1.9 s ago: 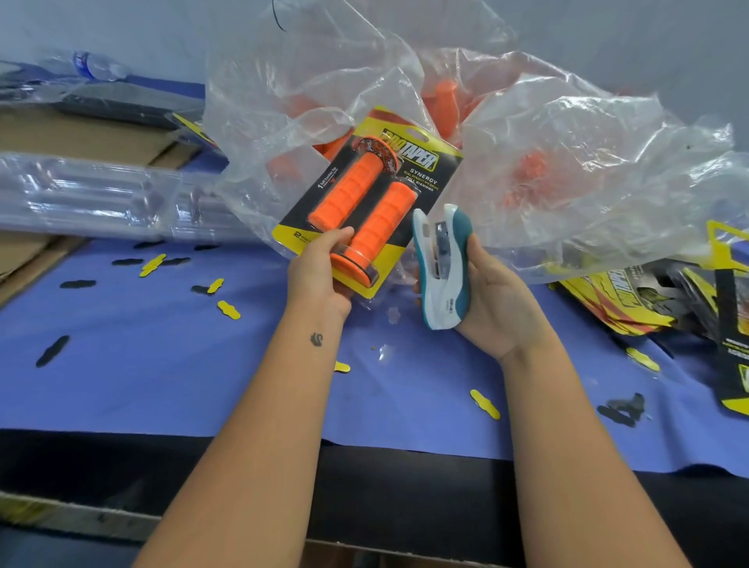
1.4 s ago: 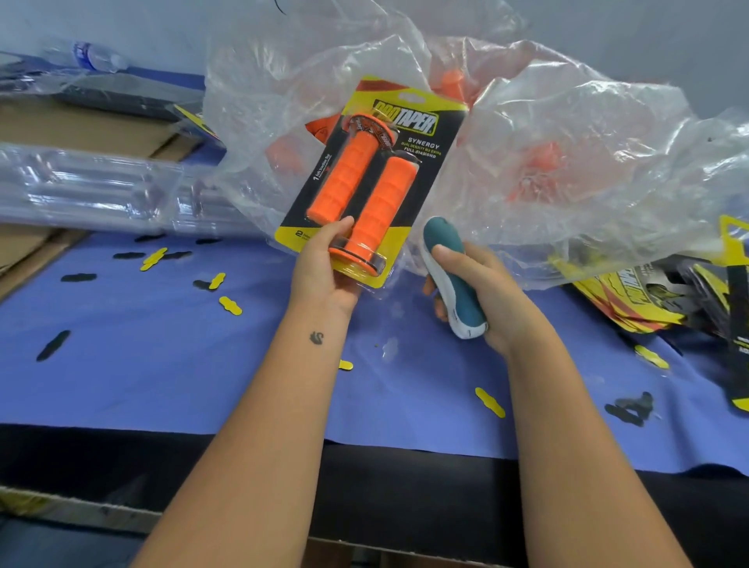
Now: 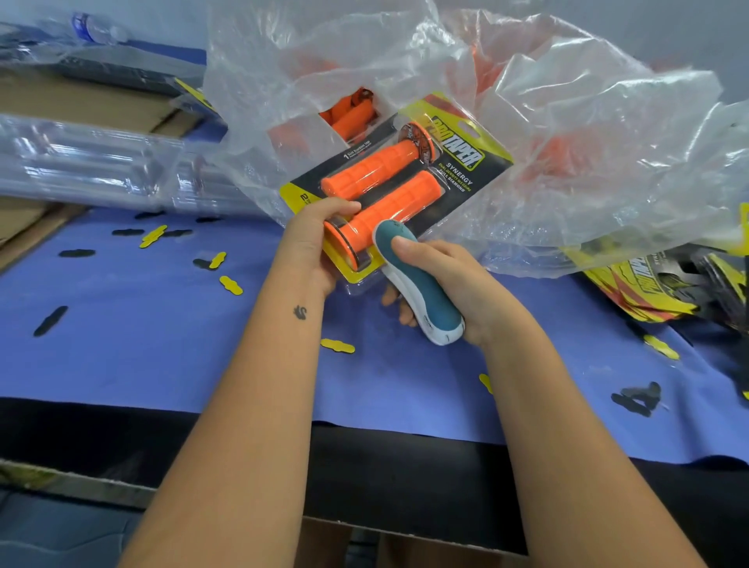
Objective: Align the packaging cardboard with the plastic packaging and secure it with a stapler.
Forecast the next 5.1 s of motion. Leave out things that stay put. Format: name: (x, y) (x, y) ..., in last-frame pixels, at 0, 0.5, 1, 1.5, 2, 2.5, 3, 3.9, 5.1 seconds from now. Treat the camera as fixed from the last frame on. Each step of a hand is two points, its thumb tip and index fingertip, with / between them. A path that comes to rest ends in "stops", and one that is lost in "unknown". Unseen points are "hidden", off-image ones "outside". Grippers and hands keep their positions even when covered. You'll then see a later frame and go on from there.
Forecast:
blister pack of orange grips with yellow-black card: (396, 187) (400, 171) (400, 176) (410, 166) (412, 175) (401, 174) (413, 151) (423, 189) (432, 204)
teal and white stapler: (418, 282) (417, 270) (415, 272) (414, 269) (421, 273) (449, 281) (470, 275) (474, 291) (474, 291)
left hand: (363, 207)/(359, 212) (369, 169)/(372, 177) (360, 164)/(360, 180) (406, 196)/(367, 196) (405, 200)/(370, 194) (388, 227)/(361, 195) (379, 226)/(358, 158) (351, 199)/(352, 199) (319, 174)/(389, 182)
right hand: (391, 241)/(387, 271) (406, 216)/(376, 248) (401, 219)/(379, 252) (396, 212)/(384, 248) (396, 217)/(389, 249) (414, 248)/(432, 274) (470, 220)/(466, 254) (485, 219)/(498, 185) (486, 203)/(497, 211)

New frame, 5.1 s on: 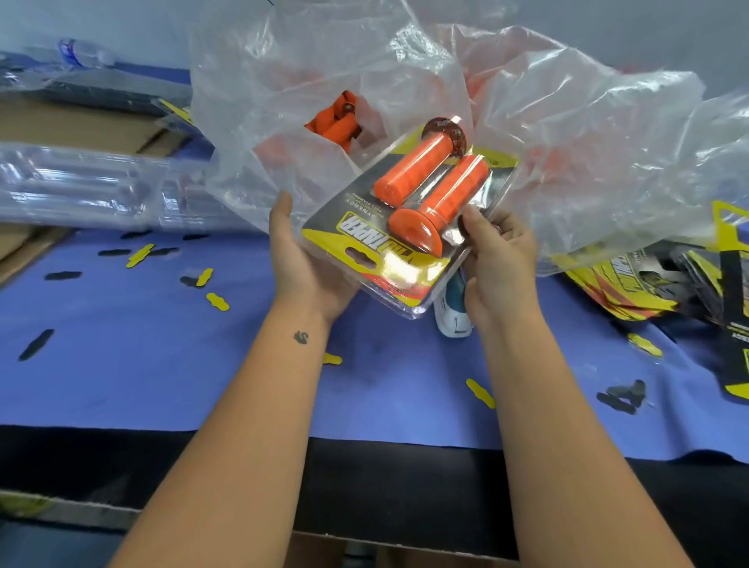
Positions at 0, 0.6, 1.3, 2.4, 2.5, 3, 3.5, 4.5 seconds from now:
blister pack of orange grips with yellow-black card: (412, 213) (394, 199) (386, 188) (386, 187) (381, 189) (369, 201) (375, 150) (379, 192)
teal and white stapler: (453, 305) (440, 286) (432, 288) (403, 280) (401, 280) (425, 291) stops
left hand: (299, 188)/(370, 193) (346, 216)/(341, 207) (350, 230)/(338, 219) (336, 223)/(335, 220) (337, 226)/(334, 223) (333, 232)/(328, 217) (344, 229)/(336, 204) (353, 227)/(350, 221)
right hand: (466, 210)/(476, 218) (429, 222)/(440, 239) (407, 265)/(429, 277) (399, 223)/(373, 274) (395, 228)/(368, 273) (416, 226)/(420, 259) (440, 178)/(455, 168) (397, 282)/(429, 285)

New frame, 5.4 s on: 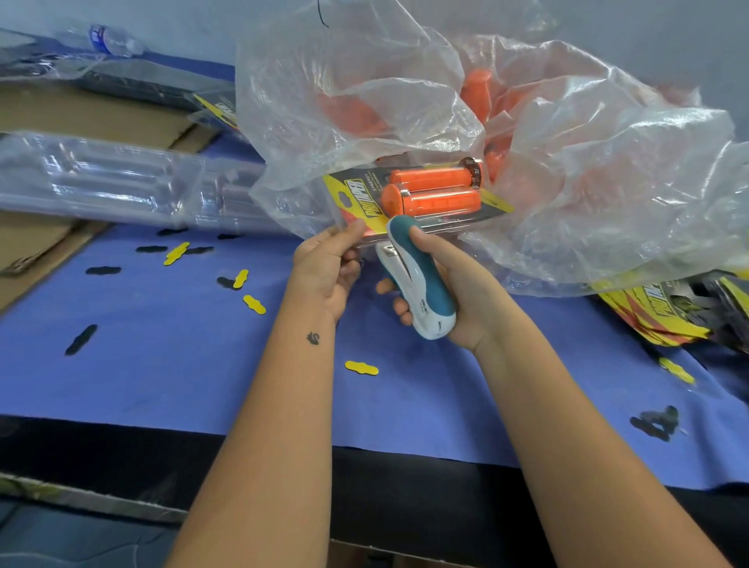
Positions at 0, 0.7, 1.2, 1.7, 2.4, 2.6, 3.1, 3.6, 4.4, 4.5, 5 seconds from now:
blister pack of orange grips with yellow-black card: (418, 199) (416, 201) (416, 202) (416, 203) (423, 205) (421, 201) (416, 206) (415, 208) (421, 227) (426, 227) (602, 258)
teal and white stapler: (417, 278) (398, 260) (398, 266) (398, 272) (398, 285) (401, 278) (395, 286) (448, 300) (447, 328) stops
left hand: (364, 227)/(360, 224) (362, 224)/(363, 224) (358, 225)/(359, 223) (391, 199)/(377, 244) (390, 221)/(382, 240) (386, 198)/(385, 238) (381, 206)/(386, 220) (356, 227)/(366, 216) (305, 196)/(377, 192) (310, 186)/(393, 187) (508, 213)/(520, 229)
right hand: (406, 231)/(378, 262) (386, 212)/(359, 245) (389, 217)/(360, 247) (380, 220)/(365, 237) (380, 220)/(365, 249) (375, 210)/(363, 246) (363, 223)/(363, 244) (422, 241)/(408, 271) (467, 239)/(466, 234) (482, 235)/(475, 228) (627, 270)/(603, 266)

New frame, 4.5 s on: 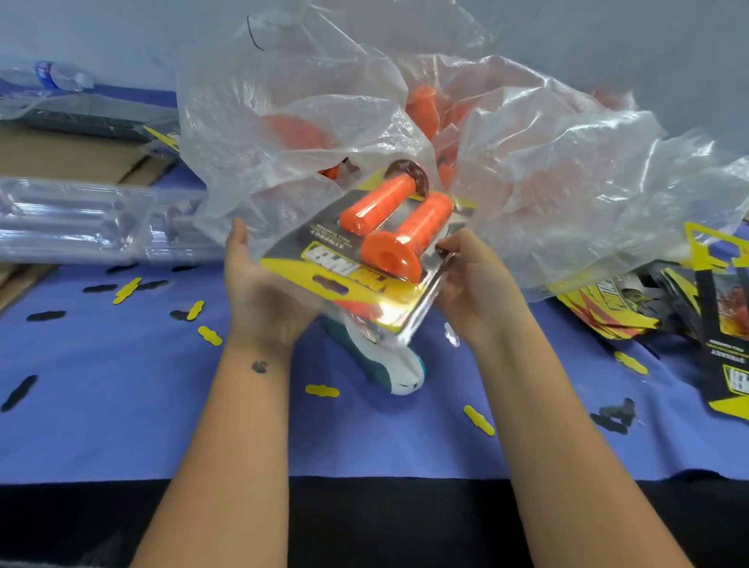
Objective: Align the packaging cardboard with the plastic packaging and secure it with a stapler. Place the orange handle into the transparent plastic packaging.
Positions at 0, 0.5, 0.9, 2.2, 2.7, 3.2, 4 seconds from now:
blister pack of orange grips with yellow-black card: (372, 246) (534, 267) outside outside hidden hidden hidden
stack of clear plastic blister shells: (99, 221) (99, 221) (99, 221) (99, 221) (99, 221) (118, 225) (130, 247)
left hand: (257, 213)/(341, 208) (452, 226)/(464, 241) (697, 308)/(710, 327) (407, 248)/(435, 241) (197, 272)/(211, 242) (278, 240)/(258, 228) (270, 218)/(257, 261)
right hand: (434, 247)/(426, 242) (568, 273)/(546, 271) outside (437, 244)/(430, 257) (254, 284)/(263, 260) (304, 284)/(303, 290) (263, 307)/(271, 279)

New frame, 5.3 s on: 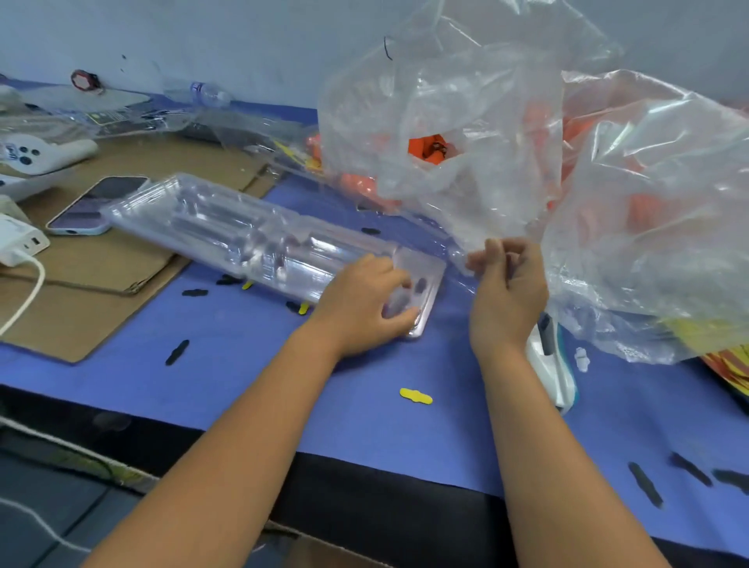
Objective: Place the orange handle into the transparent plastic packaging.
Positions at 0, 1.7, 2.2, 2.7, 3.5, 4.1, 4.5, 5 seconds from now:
stack of clear plastic blister shells: (275, 249) (234, 213) stops
single clear plastic blister shell: (351, 193) (309, 310) (312, 316) (310, 307) (314, 311) (325, 310) (329, 300) (319, 298)
orange handle grip: hidden hidden hidden (442, 180) (464, 231) (520, 242) (472, 250) (423, 307)
left hand: (418, 311)/(406, 292) (452, 264)/(445, 257) (445, 269)/(439, 265) (449, 258)/(440, 258) (476, 251)/(478, 213) (404, 246)/(392, 273) (401, 260)/(423, 271) (376, 246)/(400, 247)
right hand: (497, 240)/(495, 251) (448, 188)/(438, 195) unknown

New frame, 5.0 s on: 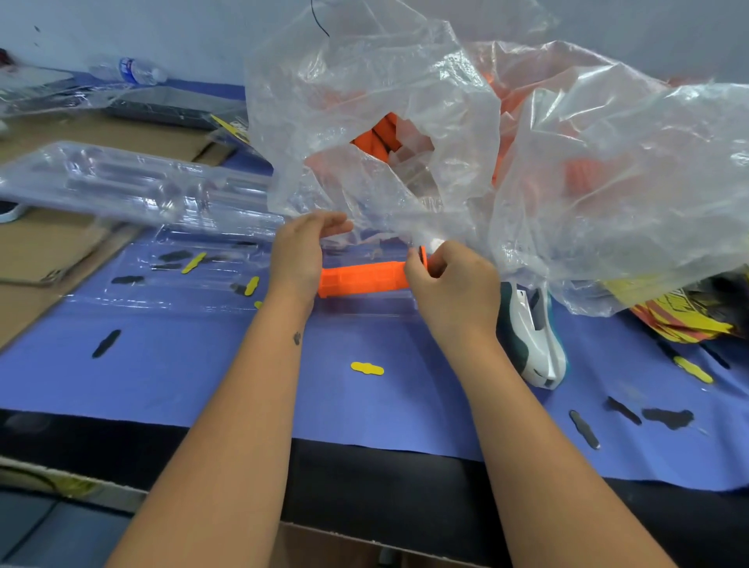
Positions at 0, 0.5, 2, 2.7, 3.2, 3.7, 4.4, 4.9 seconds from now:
orange handle grip: (372, 278) (405, 283) (381, 277) stops
orange handle grip: hidden hidden hidden (543, 198) (564, 194) (639, 188) (468, 211) (431, 227)
left hand: (322, 219)/(347, 219) (386, 251)/(389, 232) (535, 194)/(576, 172) (522, 200)/(543, 187) (515, 211)/(537, 183) (519, 174)/(541, 170) (405, 212)/(405, 204) (368, 196)/(381, 185)
right hand: (418, 248)/(435, 280) (433, 254)/(440, 277) (569, 178)/(553, 179) (534, 187)/(556, 188) (554, 189)/(560, 205) (619, 172)/(626, 171) (460, 226)/(448, 212) (415, 236)/(454, 199)

